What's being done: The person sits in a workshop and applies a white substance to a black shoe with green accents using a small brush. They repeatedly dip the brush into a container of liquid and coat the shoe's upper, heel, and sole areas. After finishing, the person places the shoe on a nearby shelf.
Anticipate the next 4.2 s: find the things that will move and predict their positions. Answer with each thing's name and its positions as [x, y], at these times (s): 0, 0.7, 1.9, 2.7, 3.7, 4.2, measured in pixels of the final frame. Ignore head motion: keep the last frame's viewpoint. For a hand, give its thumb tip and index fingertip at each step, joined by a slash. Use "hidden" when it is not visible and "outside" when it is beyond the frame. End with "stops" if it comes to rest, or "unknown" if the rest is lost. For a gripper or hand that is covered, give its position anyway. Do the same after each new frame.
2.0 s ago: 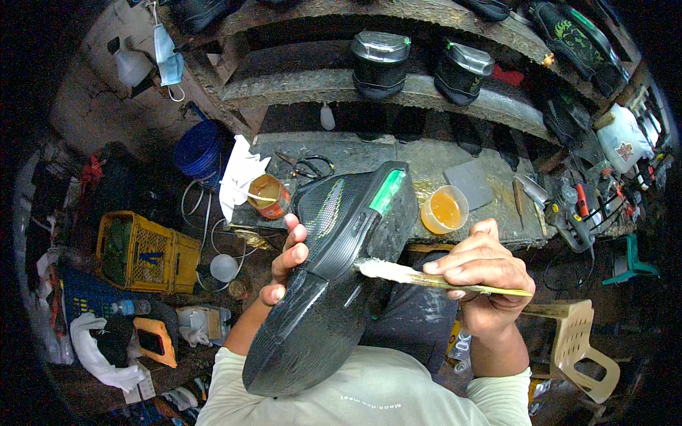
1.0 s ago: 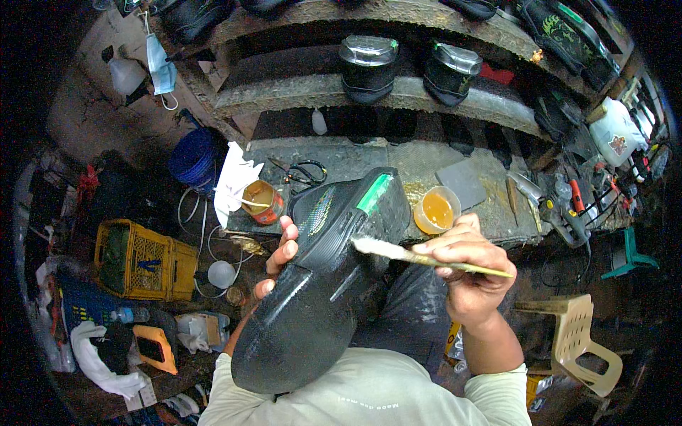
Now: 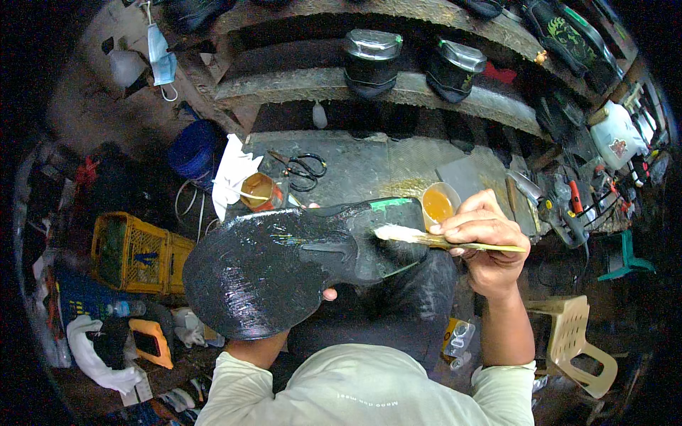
black shoe with green accents: [307, 259] [317, 252] [318, 229] [322, 240] [326, 247] [326, 245]
small brush with yellowish handle: [448, 242] [440, 238] [481, 238] [473, 207] [430, 282] [421, 284]
left hand: [288, 273]/[291, 225] [302, 269]/[301, 226] [292, 261]/[297, 228] [314, 272]/[319, 240] [296, 248]/[293, 206] [289, 251]/[289, 209]
right hand: [436, 253]/[440, 241] [428, 250]/[432, 233] [478, 237]/[480, 227] [469, 210]/[468, 204] [419, 290]/[439, 259] [407, 288]/[422, 263]

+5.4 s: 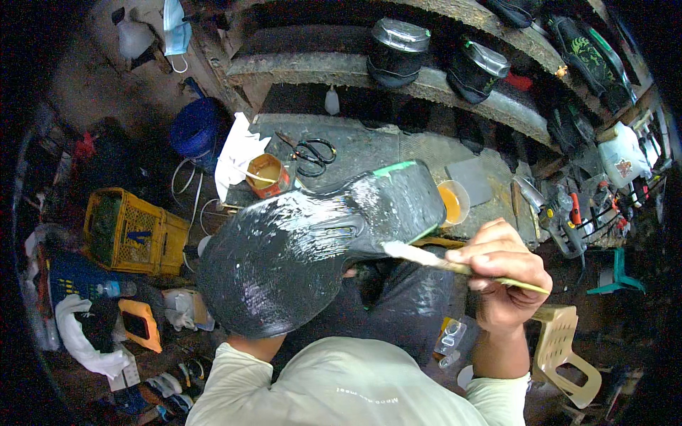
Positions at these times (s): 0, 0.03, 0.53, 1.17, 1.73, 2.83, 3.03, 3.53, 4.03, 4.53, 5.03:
black shoe with green accents: [325, 236] [326, 239] [325, 246] [328, 244] [334, 240] [338, 245] [338, 245] [343, 242] [343, 245] [333, 243] [315, 244]
small brush with yellowish handle: [465, 268] [462, 272] [453, 271] [466, 266] [473, 260] [481, 258] [481, 258] [485, 266] [485, 281] [488, 279] [462, 278]
left hand: [261, 226]/[311, 196] [263, 228]/[312, 198] [279, 246]/[319, 209] [307, 264]/[337, 224] [327, 286]/[348, 244] [340, 300]/[350, 257] [341, 301]/[350, 259] [339, 297]/[338, 235] [328, 292]/[331, 227] [314, 292]/[322, 225] [292, 291]/[306, 224]
right hand: [464, 278]/[467, 262] [462, 279]/[464, 263] [448, 284]/[444, 265] [451, 274]/[454, 257] [456, 270]/[462, 251] [471, 267]/[474, 248] [472, 267]/[474, 249] [477, 275]/[478, 256] [479, 286]/[484, 274] [483, 292]/[487, 278] [456, 283]/[454, 278]

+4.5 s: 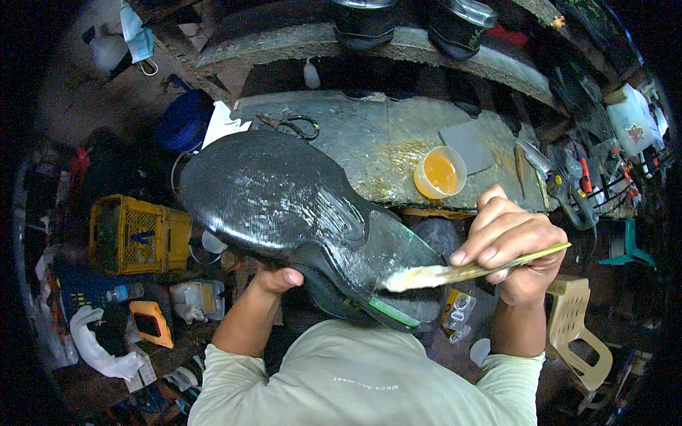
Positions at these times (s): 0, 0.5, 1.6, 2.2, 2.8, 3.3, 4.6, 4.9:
black shoe with green accents: [311, 226] [292, 229] [295, 215] [306, 191] [331, 186] [350, 191] stops
small brush with yellowish handle: [476, 269] [446, 267] [425, 262] [491, 171] [480, 172] [454, 213] [453, 258] [458, 278]
left hand: [292, 281]/[300, 207] [269, 281]/[285, 207] [262, 262]/[294, 199] [246, 199]/[296, 164] [274, 152]/[325, 144] [308, 150]/[349, 147] [326, 145]/[346, 170] [321, 146]/[349, 159]
right hand: [469, 287]/[476, 268] [439, 272]/[435, 268] [413, 269]/[409, 253] [492, 175]/[491, 165] [478, 175]/[475, 169] [469, 210]/[461, 195] [442, 270]/[445, 251] [451, 286]/[448, 273]

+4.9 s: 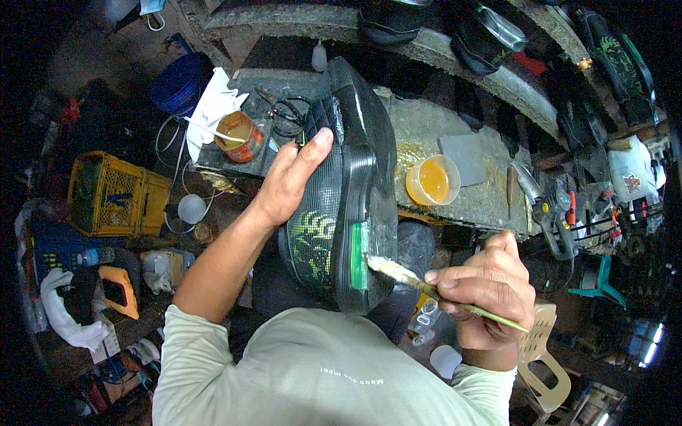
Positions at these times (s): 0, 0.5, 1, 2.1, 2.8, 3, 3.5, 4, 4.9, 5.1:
black shoe with green accents: [343, 190] [346, 195] [350, 199] [351, 198] [348, 196] [347, 195] [328, 192] [320, 181] [326, 184] [332, 190]
small brush with yellowish handle: [445, 295] [473, 268] [478, 264] [473, 266] [470, 290] [464, 296] [478, 186] [479, 184] [483, 223] [461, 250]
left hand: [323, 134]/[347, 152] [334, 140]/[352, 153] [344, 146]/[356, 163] [347, 140]/[362, 159] [342, 137]/[357, 155] [337, 138]/[352, 154] [267, 152]/[318, 149] [276, 144]/[318, 151] [295, 142]/[303, 129] [302, 143]/[308, 127]
right hand: [437, 302]/[437, 289] [457, 272]/[465, 258] [464, 274]/[473, 252] [460, 283]/[465, 261] [451, 305]/[458, 283] [449, 305]/[455, 284] [476, 187]/[477, 178] [475, 184]/[473, 177] [493, 223]/[485, 206] [478, 255]/[472, 232]

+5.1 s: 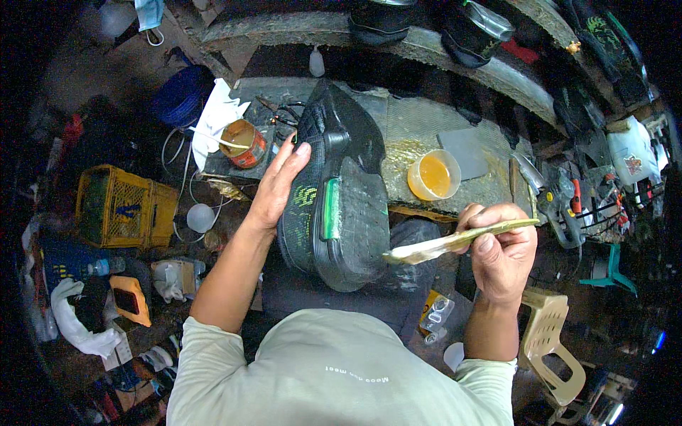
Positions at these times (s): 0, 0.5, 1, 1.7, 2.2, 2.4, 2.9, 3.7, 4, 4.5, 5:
black shoe with green accents: [335, 190] [338, 193] [338, 195] [339, 199] [341, 203] [342, 204] [341, 210] [377, 182] [359, 184] [316, 175] [305, 164]
small brush with yellowish handle: [460, 239] [435, 248] [441, 256] [445, 273] [452, 280] [453, 283] [446, 252] [469, 296] [420, 325] [312, 288] [475, 179]
left hand: [303, 145]/[309, 131] [305, 148]/[312, 127] [313, 149]/[322, 128] [312, 150]/[325, 136] [315, 153]/[332, 147] [315, 154]/[334, 149] [320, 159]/[349, 160] [319, 135]/[363, 136] [324, 174]/[327, 158] [317, 252]/[302, 209] [219, 221]/[239, 187]
right hand: [478, 242]/[471, 220] [441, 255]/[437, 230] [436, 267]/[439, 242] [436, 282]/[443, 263] [438, 288]/[449, 271] [438, 292]/[449, 276] [437, 264]/[444, 246] [442, 326]/[499, 307] [405, 359]/[462, 343] [339, 318]/[352, 292] [471, 181]/[474, 173]

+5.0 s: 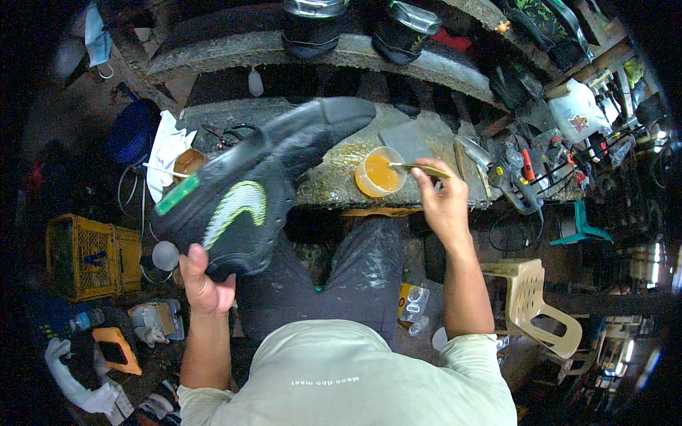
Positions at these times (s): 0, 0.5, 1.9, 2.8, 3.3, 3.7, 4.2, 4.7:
black shoe with green accents: [256, 183] [226, 202] [273, 238] [284, 253] [295, 269] stops
small brush with yellowish handle: [420, 168] [415, 170] [427, 288] [444, 279] [464, 269] [459, 272] [461, 265] [457, 258]
left hand: [185, 252]/[198, 216] [217, 266]/[158, 181] [277, 279]/[265, 200] [287, 292]/[279, 211] [294, 312]/[290, 220] [297, 315]/[295, 224] stops
right hand: [416, 171]/[418, 162] [409, 173]/[407, 167] [412, 298]/[418, 293] [434, 296]/[433, 273] [491, 288]/[450, 263] [477, 289]/[443, 269] [480, 283]/[444, 255] [444, 280]/[440, 260]

